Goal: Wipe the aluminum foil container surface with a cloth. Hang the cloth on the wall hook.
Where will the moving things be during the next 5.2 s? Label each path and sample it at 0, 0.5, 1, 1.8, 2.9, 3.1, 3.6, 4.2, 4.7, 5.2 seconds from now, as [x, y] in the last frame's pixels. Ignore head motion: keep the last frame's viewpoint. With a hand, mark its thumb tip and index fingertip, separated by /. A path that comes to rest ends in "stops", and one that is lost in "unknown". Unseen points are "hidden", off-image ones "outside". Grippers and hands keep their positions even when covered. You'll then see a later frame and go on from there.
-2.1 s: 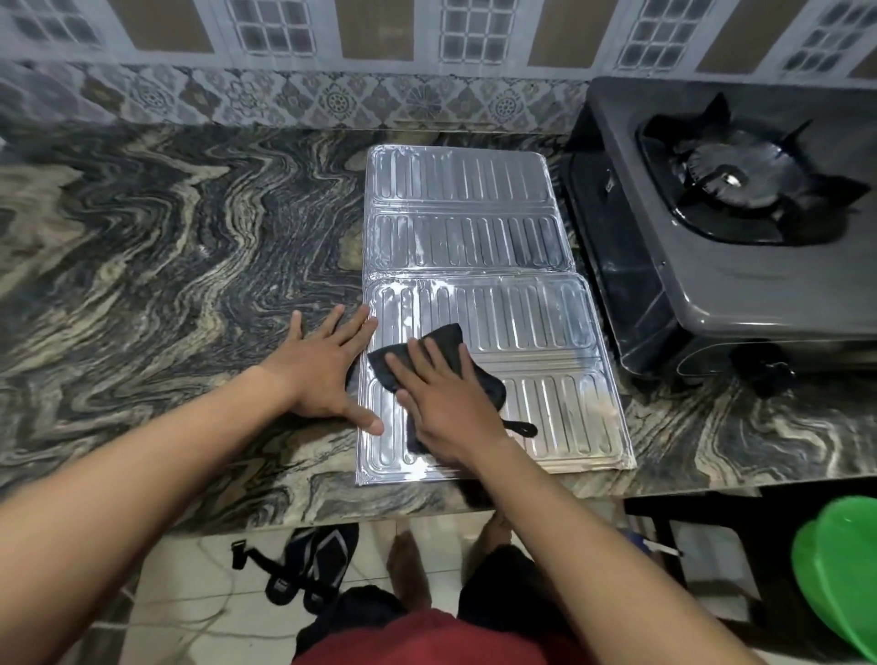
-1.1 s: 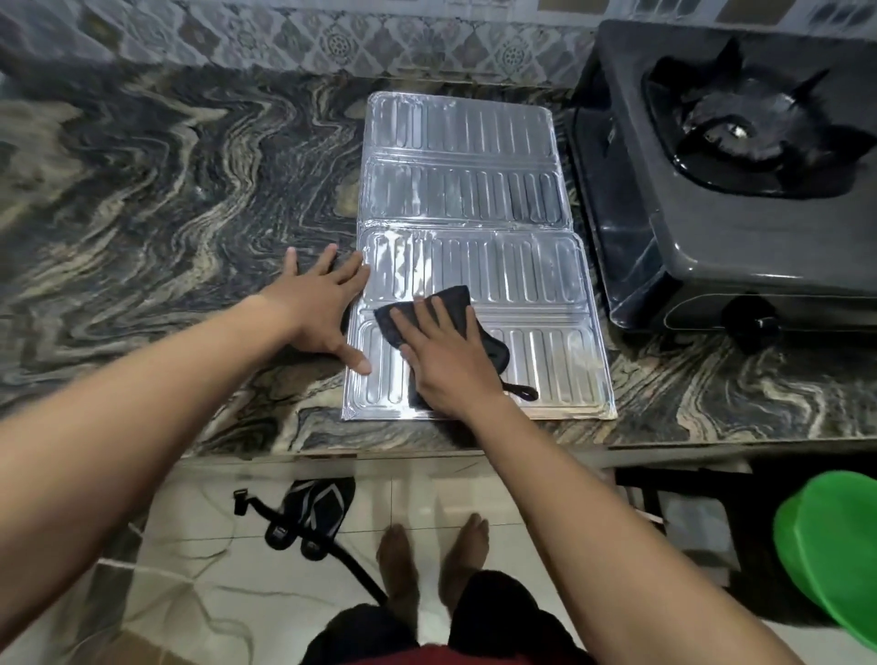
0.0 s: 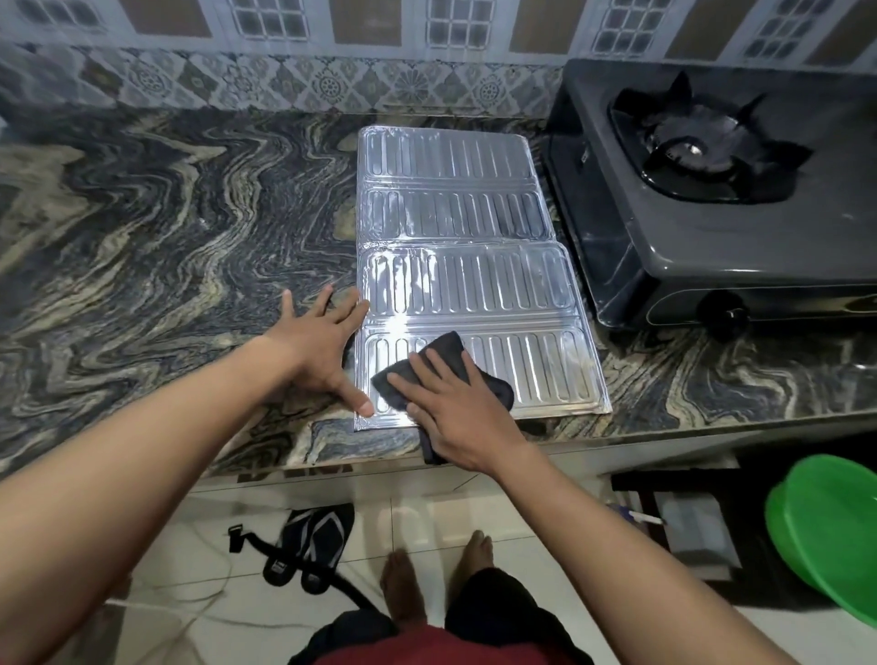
black cloth: [441, 391] [555, 375] [494, 397] [504, 399] [519, 323] [521, 251] [547, 43] outside outside outside
left hand: [373, 415]/[366, 296] [371, 417]/[365, 297] [371, 414]/[365, 297] [378, 411]/[364, 296] [560, 278]/[562, 273] [565, 192]/[574, 172] outside outside outside outside
right hand: [413, 403]/[395, 369] [519, 355]/[527, 322] [468, 402]/[454, 365] [479, 400]/[466, 362] [560, 301]/[566, 283] [600, 283]/[589, 232] outside outside outside outside

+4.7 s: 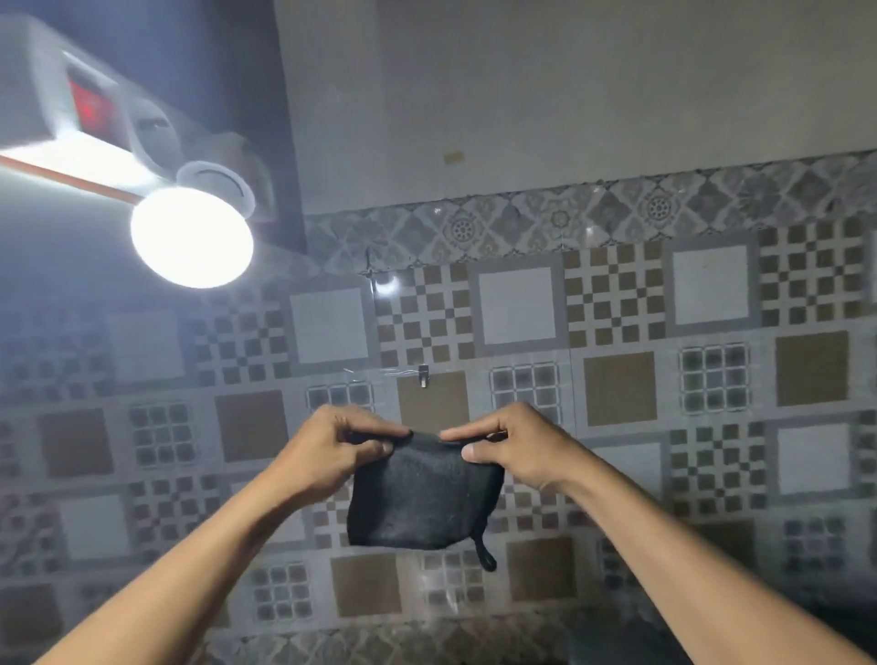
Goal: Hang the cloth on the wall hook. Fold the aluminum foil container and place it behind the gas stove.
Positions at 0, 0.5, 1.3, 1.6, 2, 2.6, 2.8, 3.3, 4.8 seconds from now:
black cloth: [422, 491] [416, 390] [423, 411] stops
left hand: [388, 446]/[408, 431] [393, 367]/[411, 359] [411, 404]/[405, 383] [397, 443]/[388, 429] outside outside outside outside outside
right hand: [466, 450]/[441, 433] [453, 361]/[430, 353] [445, 402]/[445, 371] [439, 439]/[438, 400] outside/[379, 635] outside outside outside [350, 656]/[315, 631]

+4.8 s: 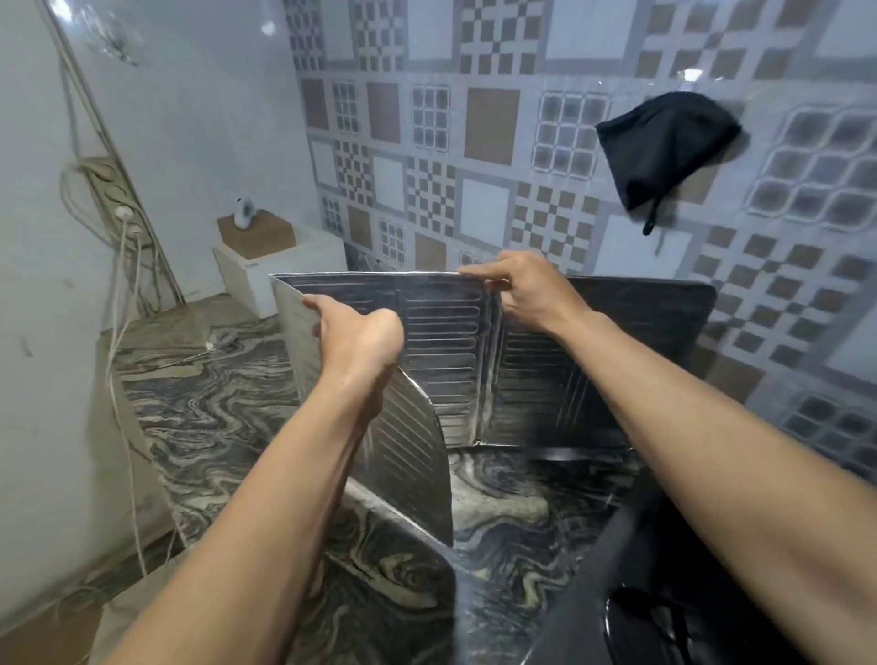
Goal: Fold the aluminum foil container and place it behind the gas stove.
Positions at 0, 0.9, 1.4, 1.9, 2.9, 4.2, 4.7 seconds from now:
ribbed aluminum foil container: [480, 367] [705, 392] outside outside outside outside outside
left hand: [377, 314]/[305, 297] [506, 345]/[539, 297] [592, 351]/[653, 306] [697, 390]/[746, 340] [704, 387]/[737, 305] [863, 449]/outside [865, 421]/outside
right hand: [473, 296]/[457, 268] [685, 318]/[657, 282] [854, 354]/[803, 309] [814, 376]/[813, 312] [817, 432]/[850, 361] outside outside

